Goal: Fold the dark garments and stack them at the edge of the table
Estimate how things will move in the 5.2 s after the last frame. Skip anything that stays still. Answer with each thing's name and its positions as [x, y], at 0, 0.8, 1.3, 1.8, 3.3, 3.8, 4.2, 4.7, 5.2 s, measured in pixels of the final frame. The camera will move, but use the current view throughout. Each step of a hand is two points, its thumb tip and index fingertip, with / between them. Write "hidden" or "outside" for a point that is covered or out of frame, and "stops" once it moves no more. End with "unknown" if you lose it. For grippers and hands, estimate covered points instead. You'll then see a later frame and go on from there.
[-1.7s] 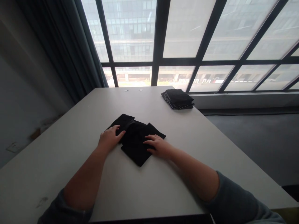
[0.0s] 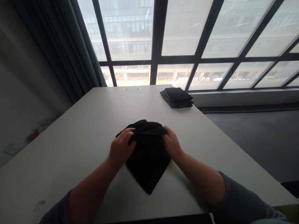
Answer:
black garment: [146, 155] [144, 155] [142, 157] [144, 157] [146, 159] [148, 161] [156, 165] [157, 166] [148, 162]
left hand: [132, 138]/[134, 137] [119, 132]/[117, 136] [119, 132]/[120, 131] [121, 138]/[120, 136] [130, 142]/[130, 141] [126, 141]/[133, 140] [141, 148]/[148, 151] [140, 153]/[148, 145] [123, 143]/[125, 134]
right hand: [158, 130]/[158, 133] [156, 136]/[153, 134] [152, 162]/[147, 161] [158, 142]/[158, 141] [158, 144]/[149, 137] [156, 172]/[143, 150] [159, 144]/[158, 145] [161, 142]/[160, 141] [151, 155]/[147, 154]

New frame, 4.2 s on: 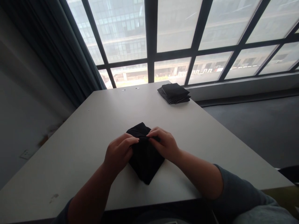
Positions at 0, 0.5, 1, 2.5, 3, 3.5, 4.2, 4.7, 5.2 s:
black garment: [145, 156] [148, 157] [142, 155] [120, 170] [58, 58] [63, 93] [69, 131] [69, 130] [76, 117]
left hand: [132, 142]/[138, 144] [133, 147]/[140, 140] [116, 139]/[119, 131] [67, 100]/[82, 105] [18, 17]/[8, 17] unknown
right hand: [149, 138]/[148, 139] [152, 136]/[150, 135] [146, 149]/[142, 148] [157, 162]/[153, 156] [162, 137]/[162, 137] [163, 145]/[162, 144] [159, 131]/[157, 129] [165, 107]/[166, 103] [169, 102]/[169, 98]

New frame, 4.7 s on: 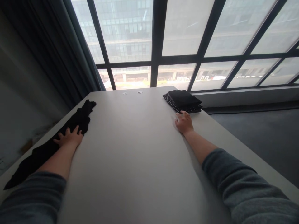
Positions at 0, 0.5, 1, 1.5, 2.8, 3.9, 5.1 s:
black garment: [52, 144] [66, 124] [57, 138] stops
black garment: [184, 98] [184, 98] [183, 96] [168, 136] [151, 207] [149, 199] hidden
left hand: [83, 130]/[75, 127] [84, 126]/[83, 123] [117, 140]/[116, 132] [144, 156]/[145, 144] [146, 193]/[152, 186] [132, 165]/[129, 168] unknown
right hand: [176, 119]/[176, 114] [179, 112]/[179, 107] [190, 99]/[187, 89] [184, 126]/[182, 118] [172, 205]/[175, 195] [182, 162]/[184, 160] [187, 194]/[164, 184]

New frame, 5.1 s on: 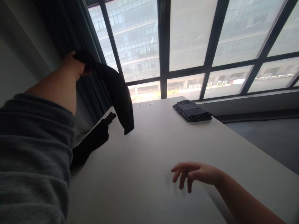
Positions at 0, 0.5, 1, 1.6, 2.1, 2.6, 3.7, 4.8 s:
black garment: hidden hidden [98, 131] [94, 137] stops
gray-blue garment with white trim: [192, 109] [192, 109] [192, 109] [191, 109] [190, 108] [183, 127] [173, 180] [178, 180]
right hand: [189, 177]/[173, 172] [176, 175]/[167, 171] [172, 154]/[168, 154] [187, 120]/[188, 118] [194, 114]/[193, 108] [183, 130]/[180, 123] [187, 151]/[186, 147] [180, 153]/[183, 158]

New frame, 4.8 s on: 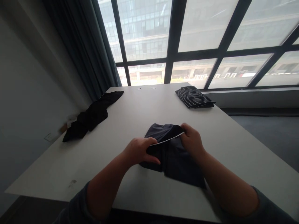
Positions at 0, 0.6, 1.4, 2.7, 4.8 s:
gray-blue garment with white trim: [173, 152] [170, 155] [158, 133] [90, 78] [97, 108]
black garment with white stripes: [194, 97] [194, 97] [194, 97] [194, 97] [187, 96]
left hand: [159, 153]/[152, 147] [135, 126]/[133, 125] [177, 45]/[169, 22] [83, 91]/[77, 90] [151, 138]/[155, 131]
right hand: [178, 130]/[181, 135] [171, 118]/[166, 114] outside [180, 143]/[176, 145] [197, 53]/[196, 60]

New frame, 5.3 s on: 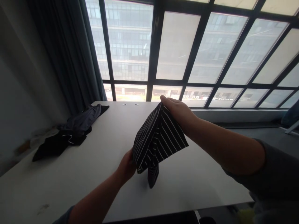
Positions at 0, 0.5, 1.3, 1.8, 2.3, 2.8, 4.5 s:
black garment with white stripes: [156, 138] [167, 178] [156, 186] [131, 172] [122, 171] [123, 181] hidden
left hand: [143, 154]/[145, 152] [117, 155]/[118, 157] [105, 164]/[102, 162] [92, 102]/[88, 95] [105, 95]/[102, 97] [127, 122]/[124, 103] unknown
right hand: [159, 97]/[155, 106] [167, 132]/[167, 130] [139, 150]/[139, 150] [136, 113]/[140, 111] [132, 96]/[126, 94] [132, 109]/[135, 115] [160, 154]/[155, 154]

